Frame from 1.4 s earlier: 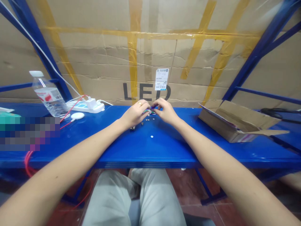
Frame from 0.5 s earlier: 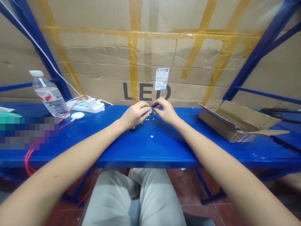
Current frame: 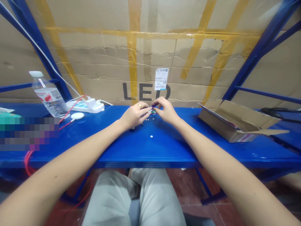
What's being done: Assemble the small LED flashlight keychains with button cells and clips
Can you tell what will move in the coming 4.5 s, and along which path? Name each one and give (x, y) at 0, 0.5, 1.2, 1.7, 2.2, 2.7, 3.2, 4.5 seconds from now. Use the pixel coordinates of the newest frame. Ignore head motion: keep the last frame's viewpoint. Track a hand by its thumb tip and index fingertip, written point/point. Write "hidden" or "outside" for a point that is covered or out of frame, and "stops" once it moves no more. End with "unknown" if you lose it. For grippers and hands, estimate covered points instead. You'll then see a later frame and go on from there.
purple mini LED flashlight: (153, 108) (153, 107) (155, 105) (154, 106) (155, 104) (153, 106) (154, 110) (154, 116)
left hand: (150, 113)/(152, 109) (150, 112)/(152, 108) (150, 114)/(154, 107) (150, 112)/(152, 109) (150, 113)/(154, 107) (149, 111)/(151, 109) (145, 114)/(148, 115) (141, 120)/(142, 122)
right hand: (155, 108)/(153, 107) (155, 108)/(153, 107) (158, 106)/(154, 105) (156, 107)/(153, 106) (157, 106)/(154, 106) (155, 109)/(153, 107) (151, 114)/(154, 110) (152, 123)/(151, 119)

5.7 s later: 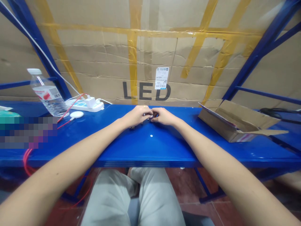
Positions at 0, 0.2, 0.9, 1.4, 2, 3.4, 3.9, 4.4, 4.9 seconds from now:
purple mini LED flashlight: (154, 116) (154, 115) (154, 114) (153, 114) (153, 113) (139, 103) (140, 104) (140, 104) (142, 108)
small flashlight end cap: hidden hidden hidden hidden hidden (142, 123) (141, 124) (141, 125) (154, 107)
left hand: (151, 116)/(153, 117) (151, 116)/(153, 116) (144, 119)/(147, 121) (144, 120)/(144, 120) (148, 113)/(151, 112) (142, 100)/(143, 99) (144, 104)/(146, 102) (143, 104)/(145, 102) (146, 109)/(147, 108)
right hand: (152, 120)/(150, 117) (152, 120)/(150, 117) (154, 120)/(153, 117) (154, 120)/(153, 117) (154, 120)/(152, 117) (144, 122)/(142, 124) (142, 123)/(141, 126) (142, 123)/(141, 125) (155, 107)/(155, 108)

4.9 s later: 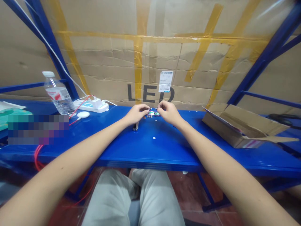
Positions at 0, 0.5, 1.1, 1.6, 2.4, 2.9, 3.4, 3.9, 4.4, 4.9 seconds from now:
purple mini LED flashlight: (146, 110) (148, 112) (149, 113) stops
left hand: (150, 111)/(150, 110) (152, 114)/(152, 112) (151, 115)/(151, 115) (152, 115)/(151, 115) (153, 115)/(151, 115) (152, 115)/(151, 115) (151, 114)/(152, 115) (151, 113)/(152, 114) (153, 115)/(152, 114) (152, 115)/(151, 116)
right hand: (158, 109)/(159, 111) (155, 111)/(155, 112) (155, 115)/(157, 119) stops

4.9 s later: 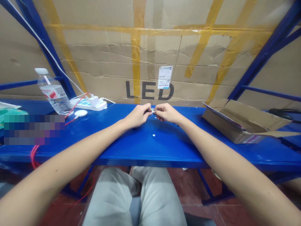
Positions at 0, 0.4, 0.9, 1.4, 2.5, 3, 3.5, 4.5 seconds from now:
metal keychain clip: hidden hidden hidden hidden (172, 119) (166, 120) (156, 114) (154, 112)
left hand: (151, 112)/(150, 113) (150, 111)/(151, 113) (152, 111)/(152, 114) (152, 111)/(153, 113) (151, 106)/(153, 107) (151, 106)/(152, 108) (152, 111)/(153, 110) (152, 110)/(151, 111)
right hand: (155, 113)/(156, 115) (155, 112)/(156, 113) (154, 113)/(157, 115) (154, 113)/(156, 114) (172, 118)/(175, 118) (167, 122)/(168, 121) (156, 112)/(157, 111) (153, 110)/(153, 115)

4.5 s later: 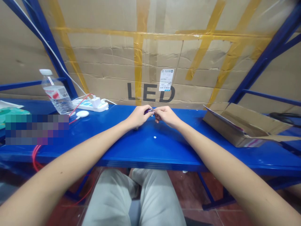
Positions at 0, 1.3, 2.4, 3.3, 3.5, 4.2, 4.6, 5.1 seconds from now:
left hand: (154, 112)/(152, 113) (148, 110)/(150, 107) (141, 92)/(153, 102) (135, 92)/(150, 102) (135, 92)/(151, 102) (132, 91)/(150, 98) stops

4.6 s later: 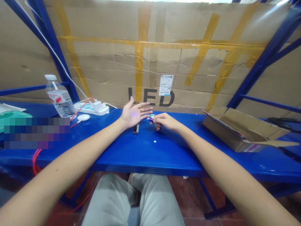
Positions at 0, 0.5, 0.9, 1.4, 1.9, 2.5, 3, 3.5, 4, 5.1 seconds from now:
purple mini LED flashlight: (150, 119) (151, 119) (151, 119) (151, 119) (152, 119) (151, 118) (152, 118) (151, 116) (151, 111) (151, 112)
left hand: (133, 96)/(151, 103) (133, 96)/(151, 103) (134, 96)/(151, 103) (133, 96)/(151, 103) (134, 96)/(151, 104) (134, 95)/(151, 104) (153, 118)/(152, 117) (148, 115)/(147, 113) (147, 111)/(147, 111) (149, 112)/(148, 113)
right hand: (153, 121)/(152, 125) (153, 121)/(152, 125) (154, 121)/(153, 125) (154, 120)/(154, 124) (154, 119)/(154, 124) (154, 119)/(154, 124) (152, 119)/(154, 123) (160, 118)/(162, 115) (160, 111)/(160, 112) (158, 112)/(156, 113)

